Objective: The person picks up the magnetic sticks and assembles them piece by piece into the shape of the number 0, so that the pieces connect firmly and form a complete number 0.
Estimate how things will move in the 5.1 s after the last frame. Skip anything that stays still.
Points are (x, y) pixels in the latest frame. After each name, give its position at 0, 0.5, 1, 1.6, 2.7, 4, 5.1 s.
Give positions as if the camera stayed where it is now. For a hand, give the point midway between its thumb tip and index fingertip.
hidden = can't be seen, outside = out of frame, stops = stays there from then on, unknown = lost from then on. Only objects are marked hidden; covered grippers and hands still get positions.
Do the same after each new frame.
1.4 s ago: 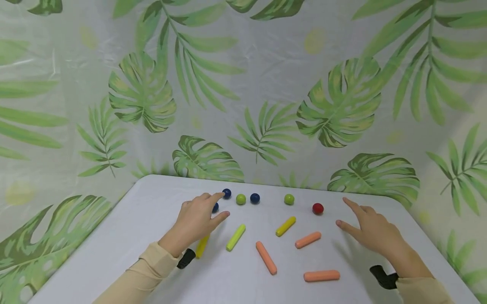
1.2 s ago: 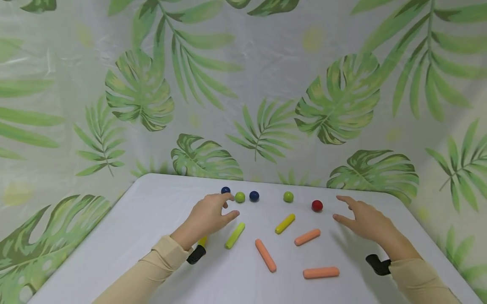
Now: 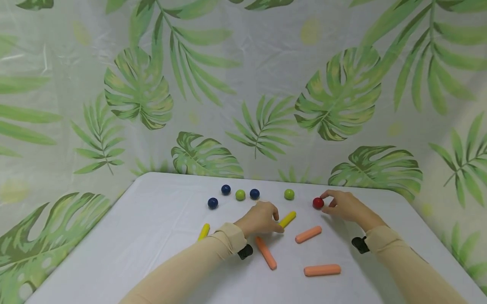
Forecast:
yellow magnetic stick: (286, 221) (286, 221) (287, 220) (281, 214) (279, 210) stops
red magnetic ball: (318, 203) (317, 203) (317, 205) (311, 208) (299, 211) stops
left hand: (282, 226) (282, 227) (280, 225) (273, 213) (271, 209) (265, 198) (247, 193)
right hand: (324, 205) (320, 203) (319, 205) (312, 209) (299, 212) stops

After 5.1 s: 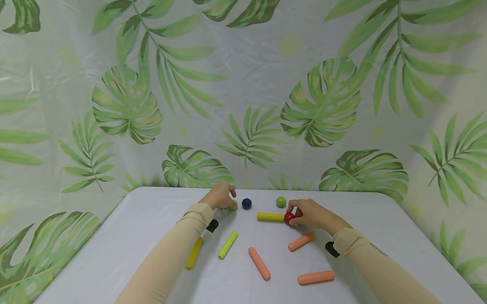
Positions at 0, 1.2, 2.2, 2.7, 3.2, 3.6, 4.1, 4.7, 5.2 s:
yellow magnetic stick: (270, 217) (270, 217) (263, 218) (260, 217) (259, 218) (258, 218) (254, 217) stops
red magnetic ball: (290, 218) (289, 218) (282, 220) (279, 219) (278, 219) (277, 219) (276, 217) hidden hidden
green magnetic ball: (233, 205) (234, 209) (239, 216) stops
left hand: (239, 201) (239, 210) (246, 216) (246, 216) (246, 216) (246, 215) (241, 214) (237, 231) (235, 241)
right hand: (292, 219) (292, 219) (284, 219) (281, 219) (280, 219) (278, 218) (272, 215) (259, 212) (248, 212)

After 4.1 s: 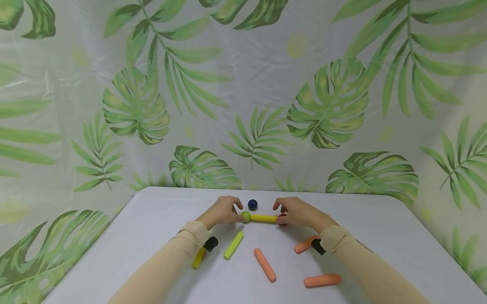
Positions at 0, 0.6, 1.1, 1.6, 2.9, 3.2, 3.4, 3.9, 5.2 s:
lime green magnetic stick: (234, 245) (234, 245) (234, 245) (234, 245) (235, 236) (235, 236) stops
left hand: (247, 215) (242, 232) (240, 241) (239, 246) (237, 236) (239, 236) (239, 236) (240, 234) (226, 210)
right hand: (278, 216) (264, 213) (254, 213) (250, 213) (244, 216) stops

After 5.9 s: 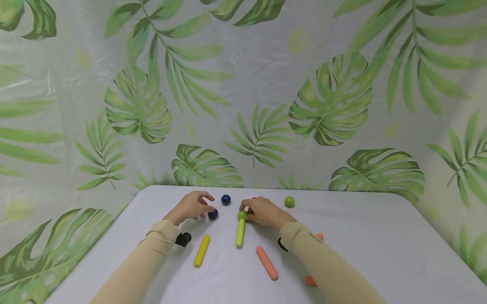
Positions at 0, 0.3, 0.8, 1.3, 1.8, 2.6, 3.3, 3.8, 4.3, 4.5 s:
dark blue magnetic ball: (213, 214) (213, 214) (213, 213) (213, 213) (215, 214) (223, 218) (226, 230) (228, 243) (229, 248) (230, 250)
left hand: (218, 204) (218, 207) (219, 210) (219, 211) (221, 213) (228, 218) (232, 230) (234, 243) (233, 249) (234, 250)

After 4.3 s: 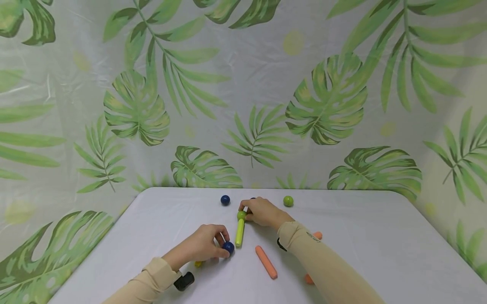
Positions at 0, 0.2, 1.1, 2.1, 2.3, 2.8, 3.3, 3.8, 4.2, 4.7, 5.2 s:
dark blue magnetic ball: (228, 247) (229, 249) (234, 255) (236, 252) (237, 252) (237, 251) stops
left hand: (232, 249) (233, 250) (237, 254) (239, 253) (239, 253) (241, 251) (240, 251) (240, 249) (239, 248) (238, 247) (222, 235)
right hand: (246, 215) (246, 215) (246, 215) (246, 216) (246, 216) (247, 215) (246, 215) (249, 209) (256, 208) (255, 220) (245, 233)

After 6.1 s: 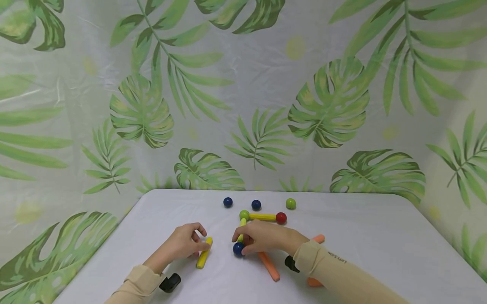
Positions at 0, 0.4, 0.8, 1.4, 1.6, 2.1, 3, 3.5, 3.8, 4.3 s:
yellow magnetic stick: (205, 253) (205, 253) (207, 253) (207, 254) (210, 256) (217, 266) (229, 273) (233, 272) stops
left hand: (211, 241) (212, 243) (212, 246) (214, 248) (217, 250) (224, 259) (234, 265) (239, 264) (240, 264) (238, 256)

